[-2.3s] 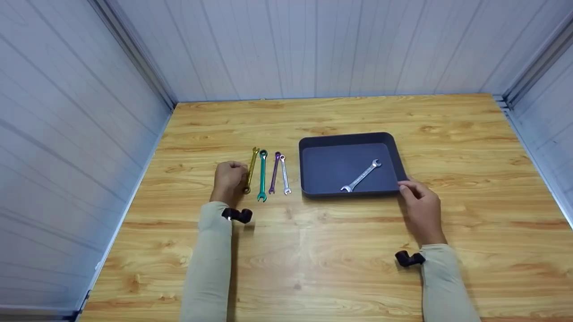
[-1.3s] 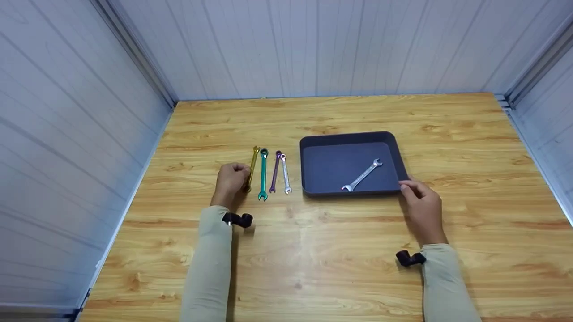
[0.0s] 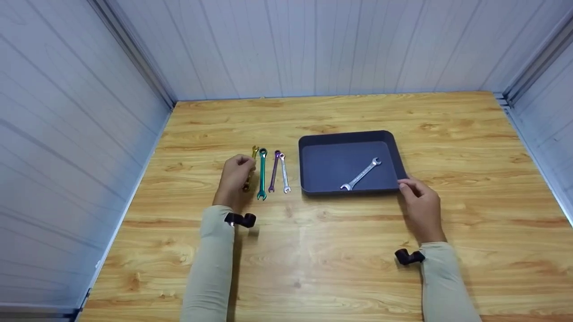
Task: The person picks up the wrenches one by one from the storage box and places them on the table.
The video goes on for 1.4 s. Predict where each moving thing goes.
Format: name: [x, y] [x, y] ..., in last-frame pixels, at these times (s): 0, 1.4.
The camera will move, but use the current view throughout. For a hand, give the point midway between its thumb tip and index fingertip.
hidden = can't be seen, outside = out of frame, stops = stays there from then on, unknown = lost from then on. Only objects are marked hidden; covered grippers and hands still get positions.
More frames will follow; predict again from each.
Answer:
left hand: [251, 160] [310, 157]

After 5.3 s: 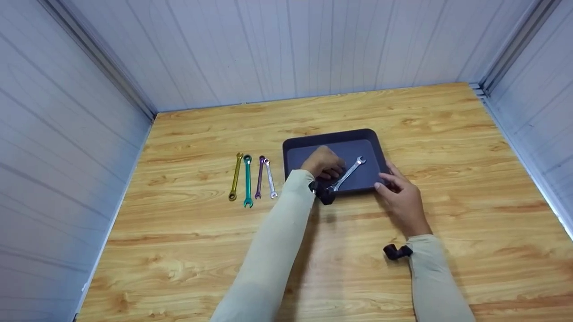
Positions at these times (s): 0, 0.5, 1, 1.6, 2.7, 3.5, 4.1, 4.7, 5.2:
silver double open-end wrench: [347, 174] [348, 175] [349, 175] [348, 176] [345, 174] [342, 167] stops

